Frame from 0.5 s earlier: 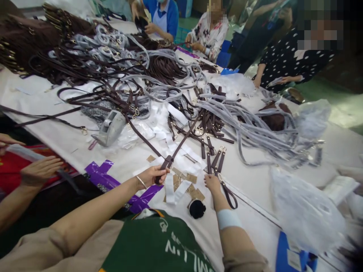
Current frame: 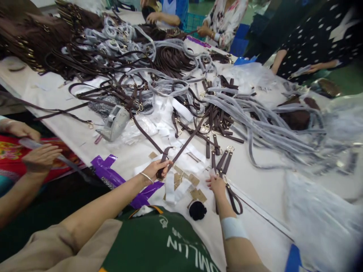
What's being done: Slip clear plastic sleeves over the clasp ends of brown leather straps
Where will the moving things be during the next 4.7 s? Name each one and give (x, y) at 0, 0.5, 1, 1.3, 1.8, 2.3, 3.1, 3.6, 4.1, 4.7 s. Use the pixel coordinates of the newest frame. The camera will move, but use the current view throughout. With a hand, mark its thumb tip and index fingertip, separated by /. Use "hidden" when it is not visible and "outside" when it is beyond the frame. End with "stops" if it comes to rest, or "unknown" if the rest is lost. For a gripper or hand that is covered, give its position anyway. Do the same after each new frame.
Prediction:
brown leather strap with gold clasps: (172, 160) (179, 168) (179, 178) (178, 181) (180, 179) (179, 183) (170, 199) (170, 194) (167, 191) (171, 190)
long clear plastic sleeve: (212, 174) (282, 243) (204, 217) (210, 224) (204, 215) (214, 218) (226, 215) (227, 215) (229, 216) (221, 221)
left hand: (170, 162)/(172, 164) (184, 193)/(188, 195) (194, 227)/(189, 217) (192, 225)/(191, 217) (194, 225)/(187, 218) (189, 230)/(194, 220) outside/(186, 261) outside (169, 255)/(185, 243) (192, 234)/(188, 234)
right hand: (211, 173)/(209, 177) (280, 251)/(281, 231) (202, 237)/(200, 219) (201, 229)/(199, 227) (201, 222)/(198, 220) (211, 220)/(210, 215) (214, 222)/(213, 221) (212, 221)/(211, 221) (214, 221)/(213, 217) (206, 228)/(204, 220)

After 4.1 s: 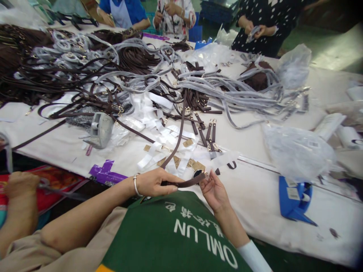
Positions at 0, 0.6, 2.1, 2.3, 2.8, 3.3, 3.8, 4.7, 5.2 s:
brown leather strap with gold clasps: (167, 165) (170, 166) (178, 165) (177, 164) (168, 165) (170, 166) (162, 169) (168, 169) (149, 169)
long clear plastic sleeve: (220, 162) (214, 164) (209, 169) (206, 168) (200, 167) (199, 166) (203, 164) (209, 187) (199, 192)
left hand: (177, 192)/(188, 184) (193, 180)/(191, 184) (193, 186)/(200, 170) (192, 183)/(200, 170) (192, 181)/(194, 178) (193, 181)/(191, 183) (189, 188)/(192, 185) (182, 199)/(186, 199) (163, 187)/(166, 186)
right hand: (210, 171)/(208, 169) (203, 173)/(201, 171) (206, 176)/(204, 175) (205, 177)/(200, 177) (200, 179)/(202, 177) (198, 182)/(198, 183) (201, 183)/(200, 186) (239, 162)/(225, 157) (308, 219)/(301, 215)

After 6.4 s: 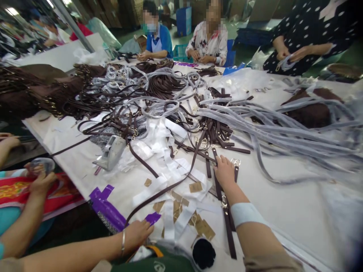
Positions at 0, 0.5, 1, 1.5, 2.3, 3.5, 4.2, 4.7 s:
brown leather strap with gold clasps: (149, 201) (152, 193) (144, 201) (139, 207) (151, 192) (153, 189) (146, 231) (141, 235)
short clear plastic sleeve: hidden hidden hidden hidden (203, 195) (209, 192) (180, 268) outside
left hand: (147, 238)/(152, 232) (152, 228)/(156, 222) (163, 242)/(162, 225) (154, 264)/(169, 249) (162, 202)/(168, 205) (157, 196)/(166, 196) outside outside
right hand: (216, 167)/(216, 159) (222, 185)/(221, 188) (173, 238)/(172, 243) (167, 262)/(167, 264) (209, 201)/(211, 204) (221, 198)/(220, 191) outside outside

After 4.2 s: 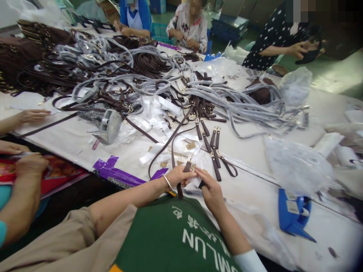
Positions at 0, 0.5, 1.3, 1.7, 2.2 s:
short clear plastic sleeve: (197, 168) (206, 175) (208, 168) (207, 167) (205, 165)
left hand: (197, 172)/(192, 176) (201, 179)/(198, 180) (199, 182)/(199, 177) (198, 180)/(199, 175) (197, 180)/(199, 173)
right hand: (205, 187)/(197, 171) (211, 178)/(209, 178) (221, 173)/(219, 174) stops

